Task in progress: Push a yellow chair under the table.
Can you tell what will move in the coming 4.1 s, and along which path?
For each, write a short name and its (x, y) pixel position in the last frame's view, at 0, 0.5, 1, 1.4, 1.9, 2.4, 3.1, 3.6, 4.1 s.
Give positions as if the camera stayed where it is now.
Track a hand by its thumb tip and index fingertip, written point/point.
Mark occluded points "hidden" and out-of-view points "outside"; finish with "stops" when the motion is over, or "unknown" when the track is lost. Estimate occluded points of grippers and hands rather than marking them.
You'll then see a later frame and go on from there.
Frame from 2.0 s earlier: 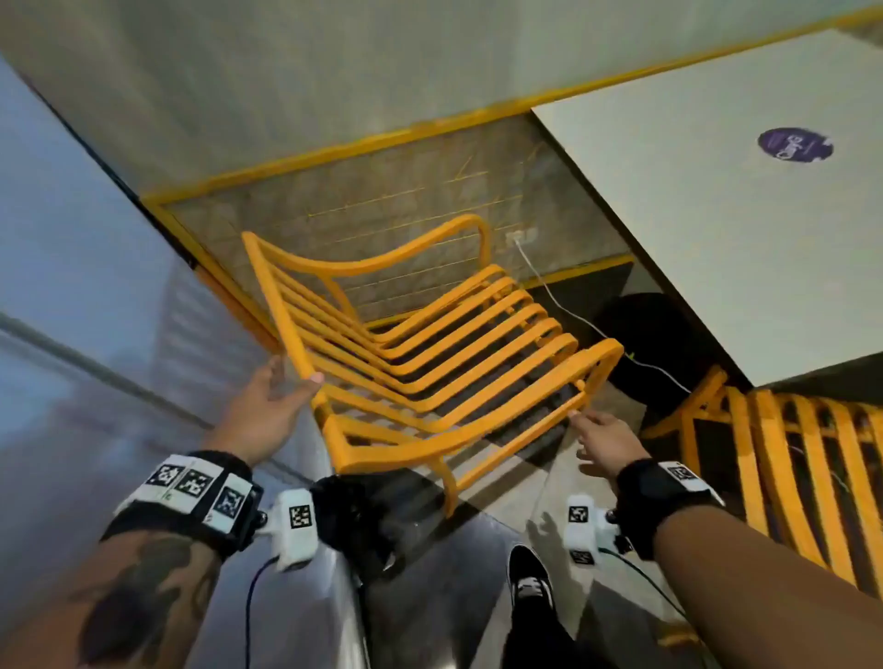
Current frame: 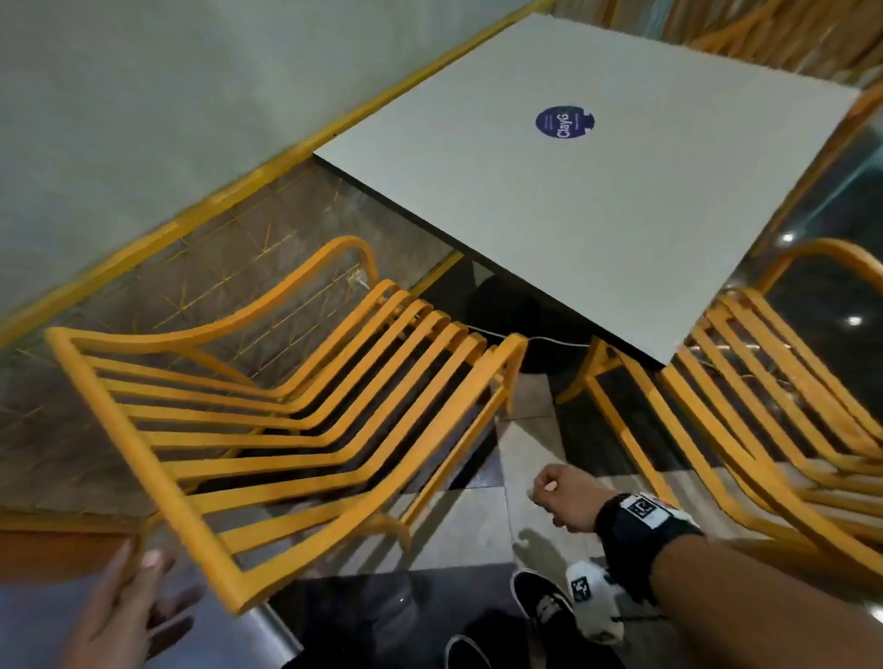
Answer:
yellow slatted armchair: (773, 407) (773, 407) (773, 407) (773, 407) (773, 407) (871, 413) (862, 369) (839, 343) (824, 337)
right hand: (528, 490)/(539, 499) outside outside outside outside outside outside outside outside

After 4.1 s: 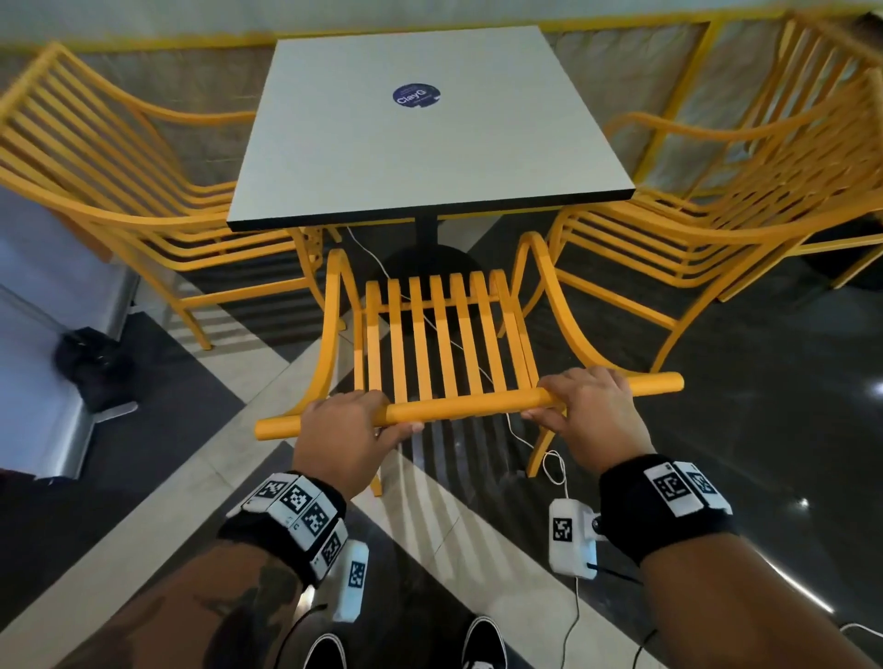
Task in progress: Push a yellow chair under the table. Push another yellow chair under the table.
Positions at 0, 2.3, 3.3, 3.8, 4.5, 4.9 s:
yellow slatted armchair: (441, 352) (526, 315) stops
yellow slatted armchair: (704, 221) (704, 221) (681, 215) (641, 203) (616, 200) (608, 199)

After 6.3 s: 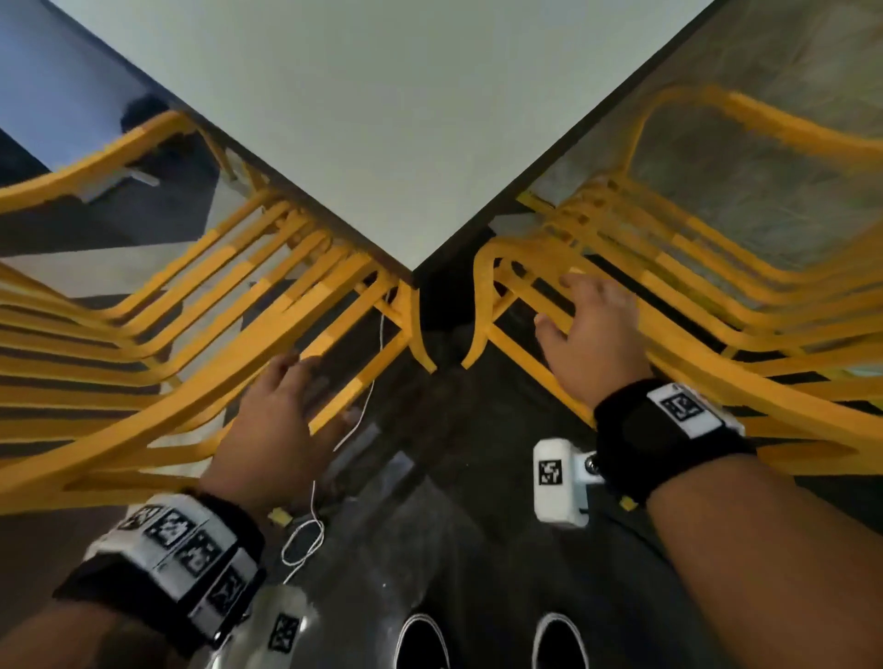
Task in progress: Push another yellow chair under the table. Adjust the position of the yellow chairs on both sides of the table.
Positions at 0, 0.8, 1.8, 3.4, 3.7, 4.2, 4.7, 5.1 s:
yellow slatted armchair: (179, 338) (208, 323) (199, 338) (223, 303) stops
yellow slatted armchair: (717, 290) (710, 303) (681, 299) (509, 363) (509, 363) hidden hidden hidden
left hand: (357, 412)/(322, 358) (290, 353)/(274, 348) (301, 374)/(299, 362) unknown
right hand: (541, 319)/(561, 284) (594, 310)/(612, 294) (576, 334)/(586, 313) unknown

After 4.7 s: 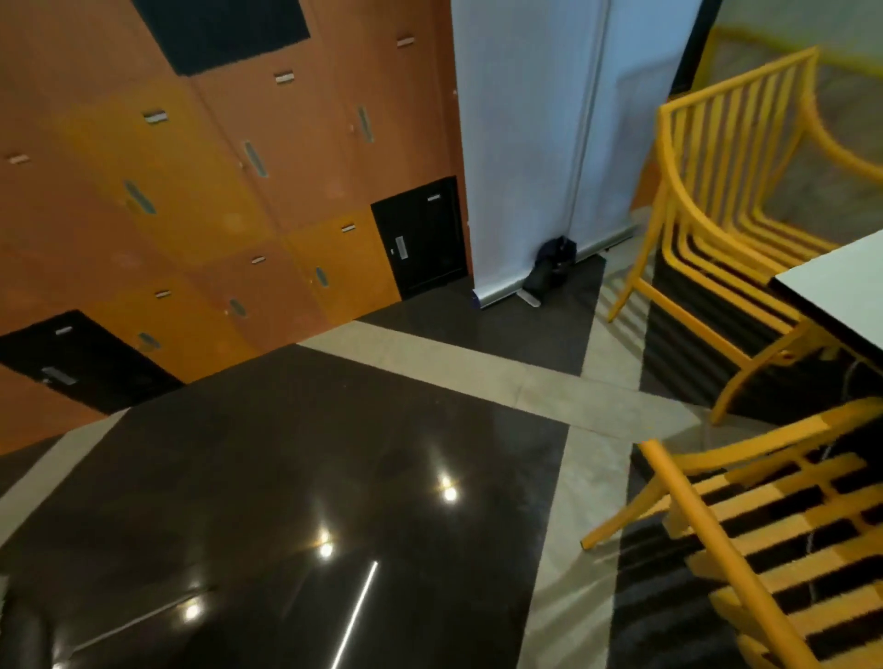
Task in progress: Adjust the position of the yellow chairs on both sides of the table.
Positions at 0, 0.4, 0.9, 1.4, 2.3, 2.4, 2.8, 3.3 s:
yellow slatted armchair: (773, 545) (773, 545) (773, 545) (773, 545) (818, 594) (815, 594) (772, 565) (752, 553)

